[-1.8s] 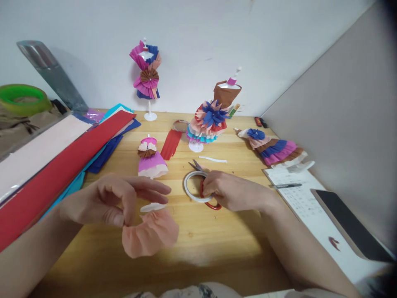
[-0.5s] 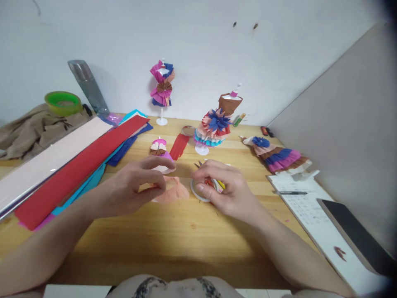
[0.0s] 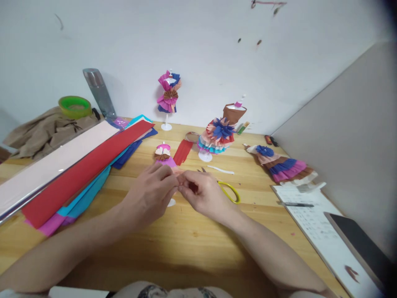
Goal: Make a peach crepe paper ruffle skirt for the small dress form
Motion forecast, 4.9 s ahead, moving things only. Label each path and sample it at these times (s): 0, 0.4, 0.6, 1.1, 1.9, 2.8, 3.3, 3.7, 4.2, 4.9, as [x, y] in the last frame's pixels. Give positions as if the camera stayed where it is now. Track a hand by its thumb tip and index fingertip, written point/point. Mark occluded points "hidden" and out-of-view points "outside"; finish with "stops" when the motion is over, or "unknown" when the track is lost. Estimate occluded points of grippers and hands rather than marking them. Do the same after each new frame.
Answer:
peach crepe paper ruffle: [177, 174] [178, 176] [178, 178] [179, 169] [176, 189] [175, 176] [181, 174] [183, 170] [184, 168] [188, 167]
left hand: [174, 183]/[175, 192] [177, 183]/[182, 177] [175, 179]/[180, 179] [174, 176]/[174, 184] [169, 182]/[168, 189] [167, 174]/[166, 180] [169, 178]/[168, 184] [175, 188]/[180, 185] [174, 192]/[182, 185] [184, 202]/[185, 174]
right hand: [181, 186]/[178, 191] [184, 181]/[183, 187] [182, 184]/[180, 187] [188, 173]/[179, 162] [182, 188]/[174, 183] [190, 175]/[175, 169] [201, 159]/[200, 154] [184, 171]/[181, 182] [180, 176]/[182, 185] [185, 170]/[189, 178]

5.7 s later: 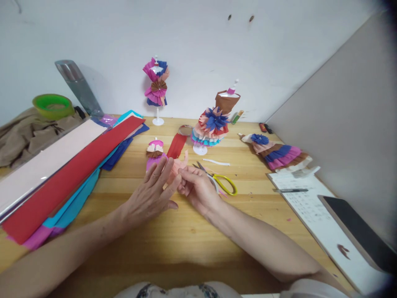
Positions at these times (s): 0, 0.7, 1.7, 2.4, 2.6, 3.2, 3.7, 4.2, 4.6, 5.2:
peach crepe paper ruffle: [179, 167] [178, 209] [172, 192] [171, 189] [170, 187] [172, 188] [177, 189] [173, 194] [177, 197] [177, 193]
left hand: [176, 199]/[181, 178] [162, 174]/[170, 154] [161, 172]/[155, 175] [156, 168]/[151, 173] [156, 166]/[151, 172] [156, 165]/[149, 172] [163, 176]/[162, 177] [166, 178]/[166, 185] [171, 184]/[170, 183] [170, 177]/[166, 180]
right hand: [177, 169]/[184, 178] [181, 207]/[178, 207] [180, 187]/[184, 193] [188, 181]/[172, 186] [185, 183]/[173, 184] [187, 181]/[173, 182] [225, 150]/[202, 163] [171, 183]/[166, 183] [171, 186]/[174, 188] [175, 185]/[178, 185]

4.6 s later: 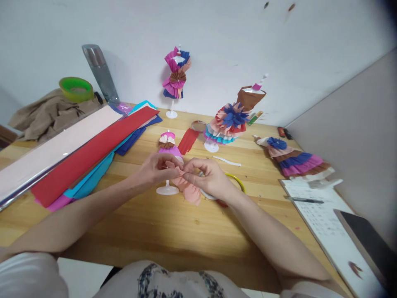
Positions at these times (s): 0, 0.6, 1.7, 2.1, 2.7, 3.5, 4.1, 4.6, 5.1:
peach crepe paper ruffle: [187, 186] [188, 182] [188, 176] [189, 172] [188, 176] stops
left hand: [183, 173]/[181, 173] [183, 166]/[178, 169] [184, 167]/[182, 170] [186, 171]/[181, 169] [181, 162]/[175, 170] [187, 171]/[181, 173] [184, 167]/[182, 168] [183, 171]/[174, 179] [184, 161]/[180, 159]
right hand: [182, 175]/[185, 178] [186, 175]/[188, 175] [186, 173]/[187, 170] [188, 168]/[189, 167] [186, 172]/[186, 170] [185, 172]/[187, 172] [188, 169]/[189, 169] stops

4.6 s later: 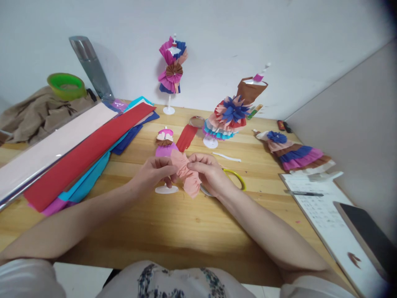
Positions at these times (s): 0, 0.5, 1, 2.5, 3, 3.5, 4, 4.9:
peach crepe paper ruffle: [186, 173] [186, 173] [187, 171] [182, 180] [182, 182] [182, 182] [184, 190] [174, 182]
left hand: [181, 170]/[173, 178] [182, 160]/[178, 157] [187, 171]/[181, 175] [179, 158]/[172, 169] [189, 196]/[185, 171] [177, 166]/[171, 172] [183, 180]/[175, 181] [180, 177]/[173, 182]
right hand: [186, 167]/[188, 168] [185, 167]/[187, 167] [186, 166]/[188, 168] [182, 173]/[183, 176] [181, 172]/[186, 176] [180, 174]/[183, 176] [180, 177]/[188, 184] [176, 179]/[182, 177]

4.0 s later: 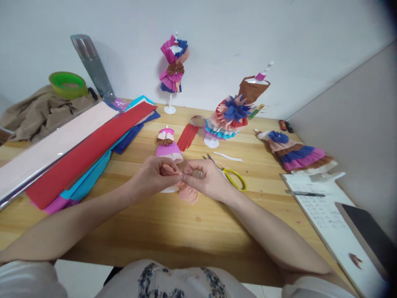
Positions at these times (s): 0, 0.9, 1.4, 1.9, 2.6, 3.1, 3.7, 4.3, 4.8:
peach crepe paper ruffle: [185, 189] [175, 181] [176, 184] [179, 181] [180, 181] [182, 185] [186, 187] [183, 182] [178, 180]
left hand: [184, 179]/[176, 180] [181, 176]/[174, 181] [182, 175]/[174, 181] [178, 172]/[170, 178] [184, 176]/[176, 176] [185, 180]/[178, 177] [180, 171]/[179, 166] [174, 169]/[169, 174] [173, 173]/[165, 177]
right hand: [181, 176]/[189, 183] [177, 178]/[183, 176] [178, 184]/[185, 179] [207, 161]/[182, 173] [181, 173]/[184, 176] [184, 176]/[185, 180] [187, 178]/[190, 180] [180, 173]/[183, 176] [179, 172]/[179, 173]

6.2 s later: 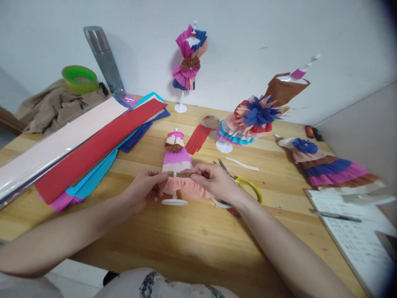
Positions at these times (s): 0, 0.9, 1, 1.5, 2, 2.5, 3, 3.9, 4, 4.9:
left hand: [173, 176]/[167, 185] [169, 174]/[168, 182] [168, 174]/[168, 184] [166, 177]/[167, 187] [166, 177]/[172, 189] [164, 176]/[171, 189] [169, 172]/[173, 186] [172, 177]/[169, 186] [172, 177]/[169, 186] [177, 177]/[173, 189]
right hand: [189, 175]/[192, 181] [193, 183]/[198, 182] [193, 183]/[198, 183] [193, 183]/[199, 185] [192, 183]/[196, 184] [194, 182]/[197, 184] [198, 183]/[201, 185] [197, 183]/[196, 177] [199, 185]/[196, 178] [205, 177]/[211, 181]

